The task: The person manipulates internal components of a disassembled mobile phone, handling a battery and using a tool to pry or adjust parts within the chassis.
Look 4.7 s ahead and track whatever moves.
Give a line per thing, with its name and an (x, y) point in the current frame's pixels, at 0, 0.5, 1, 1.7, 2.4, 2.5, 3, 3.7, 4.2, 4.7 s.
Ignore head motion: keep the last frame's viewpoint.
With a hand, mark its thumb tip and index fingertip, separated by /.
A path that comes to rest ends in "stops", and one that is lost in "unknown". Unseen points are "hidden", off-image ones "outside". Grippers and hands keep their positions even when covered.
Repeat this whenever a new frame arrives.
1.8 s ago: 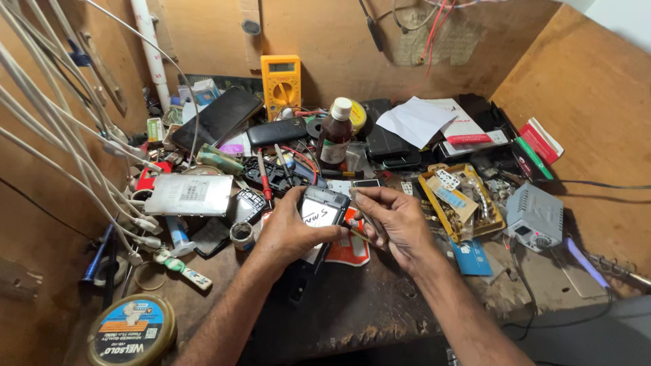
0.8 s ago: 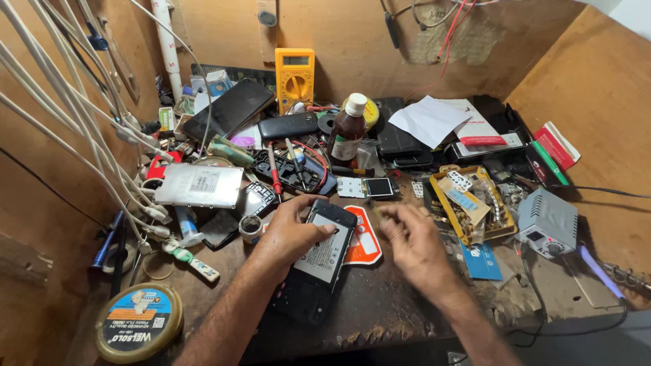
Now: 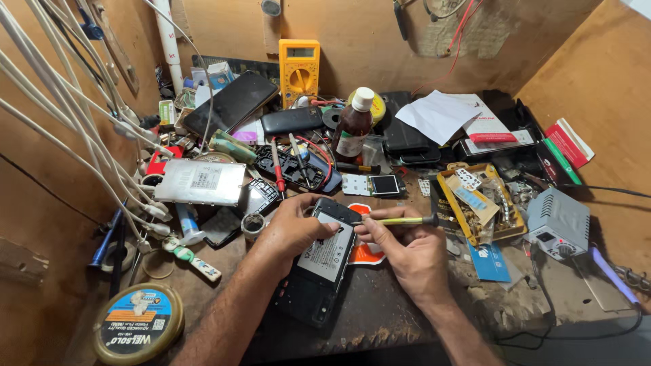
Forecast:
yellow precision screwdriver with black cap: (401, 221) (389, 240) (369, 272) (419, 227) (395, 205) (393, 206) (393, 225) (387, 224) (386, 180) (366, 181)
left hand: (336, 226)/(334, 205) (334, 224)/(332, 201) (334, 222)/(335, 202) (338, 230)/(340, 200) (340, 235)/(338, 201) (340, 236)/(337, 201) (341, 238)/(339, 224) (341, 242)/(340, 220) stops
right hand: (372, 225)/(370, 215) (363, 235)/(361, 227) (360, 255)/(356, 234) (391, 212)/(392, 204) (391, 224)/(402, 222) (389, 225)/(402, 223) (397, 234)/(408, 233) (385, 226)/(398, 229) (385, 182)/(414, 140) (364, 185)/(390, 149)

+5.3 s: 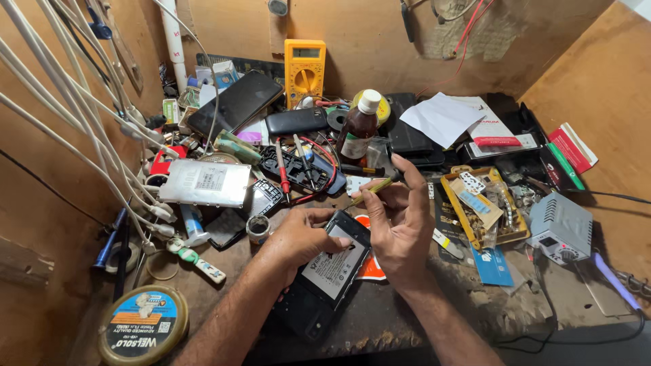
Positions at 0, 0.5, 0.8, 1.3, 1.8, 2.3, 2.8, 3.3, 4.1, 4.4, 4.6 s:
yellow precision screwdriver with black cap: (371, 190) (364, 188) (365, 189) (368, 186) (365, 182) (360, 186) (360, 188) (360, 186) (375, 180) (402, 180) (379, 187)
left hand: (347, 245)/(339, 217) (347, 244)/(351, 226) (346, 246)/(352, 226) (346, 247)/(352, 222) (345, 247)/(352, 226) (345, 245)/(351, 228) (344, 245)/(351, 227) (345, 246)/(350, 226) stops
right hand: (366, 193)/(392, 157) (349, 198)/(377, 158) (353, 199)/(375, 157) (355, 196)/(379, 153) (351, 190)/(372, 151) (356, 184)/(370, 148) (363, 185)/(372, 148) (363, 178)/(371, 143) (374, 180)/(397, 140) (399, 180)/(425, 141) (371, 199)/(370, 185)

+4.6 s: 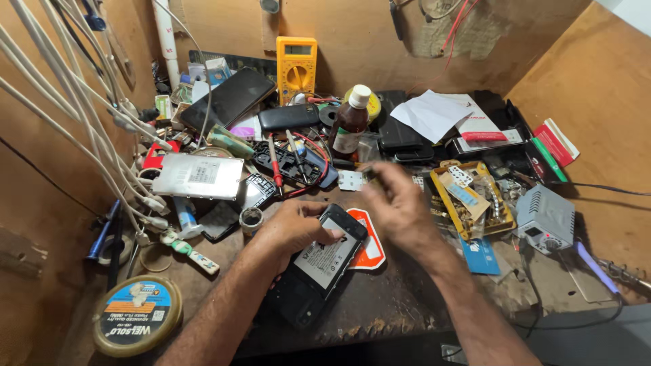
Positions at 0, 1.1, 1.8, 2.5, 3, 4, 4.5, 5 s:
yellow precision screwdriver with black cap: (372, 181) (395, 203) (441, 200) (392, 241) (377, 255) (401, 203) (377, 194) (362, 192)
right hand: (364, 193)/(363, 180) (387, 205)/(393, 203) (445, 184)/(426, 195) (373, 237)/(378, 236) (359, 250)/(361, 242) (383, 208)/(394, 188) (361, 202)/(393, 163) (347, 203)/(372, 165)

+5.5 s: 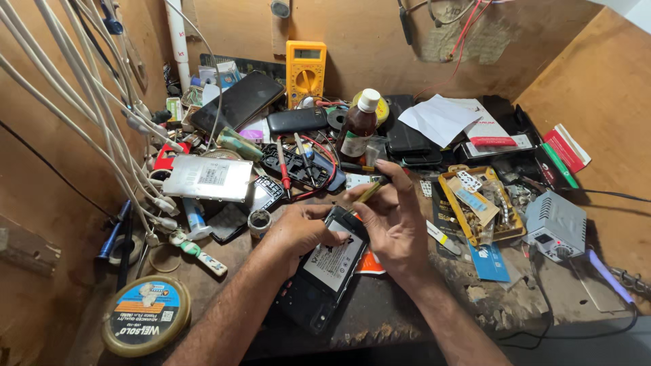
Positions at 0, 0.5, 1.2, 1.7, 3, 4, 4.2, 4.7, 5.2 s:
yellow precision screwdriver with black cap: (366, 194) (374, 185) (385, 191) (376, 195) (395, 196) (422, 200) (415, 202) (411, 205) (406, 204)
right hand: (356, 208)/(379, 165) (359, 189)/(380, 152) (381, 196)/(401, 163) (359, 207)/(386, 170) (392, 203)/(384, 201) (414, 205)/(456, 167) (406, 208)/(446, 171) (404, 208)/(444, 177) (399, 208)/(435, 177)

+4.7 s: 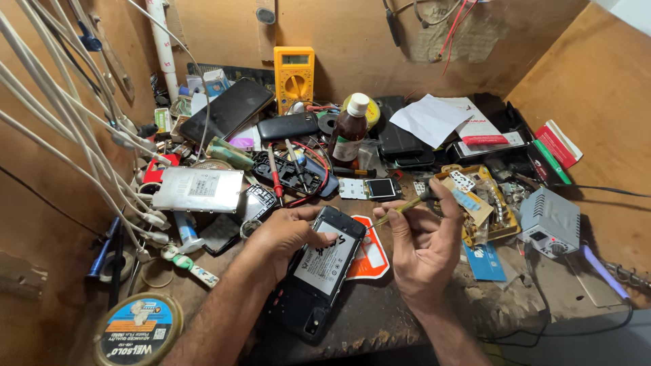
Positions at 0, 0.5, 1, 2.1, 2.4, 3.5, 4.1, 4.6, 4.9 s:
yellow precision screwdriver with black cap: (400, 209) (395, 208) (389, 209) (380, 194) (366, 194) (347, 182) (343, 184) (339, 194) (343, 193)
right hand: (393, 212)/(432, 180) (388, 212)/(423, 180) (380, 215)/(411, 180) (374, 200)/(406, 163) (358, 200)/(387, 159) (341, 189)/(369, 149) (334, 192)/(363, 152) (329, 206)/(358, 163) (331, 204)/(361, 161)

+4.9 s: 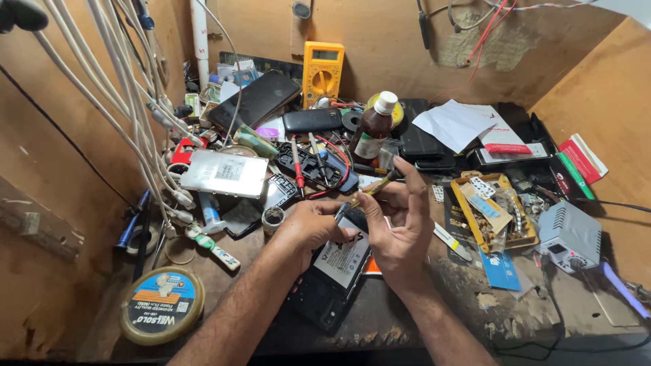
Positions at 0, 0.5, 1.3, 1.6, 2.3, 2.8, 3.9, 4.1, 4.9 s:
yellow precision screwdriver with black cap: (373, 189) (387, 183) (396, 207) (417, 199) (421, 218) (435, 212) (407, 233) (400, 238) (376, 272)
left hand: (354, 232)/(359, 217) (354, 233)/(360, 216) (357, 235)/(357, 221) (355, 235)/(357, 220) (355, 234)/(357, 221) (354, 234)/(356, 220) (353, 224)/(358, 202) stops
right hand: (360, 199)/(394, 159) (375, 190)/(408, 151) (384, 218)/(414, 183) (401, 209)/(441, 170) (405, 228)/(446, 194) (420, 218)/(466, 183) (382, 230)/(382, 217) (375, 231)/(380, 223) (365, 250)/(367, 235)

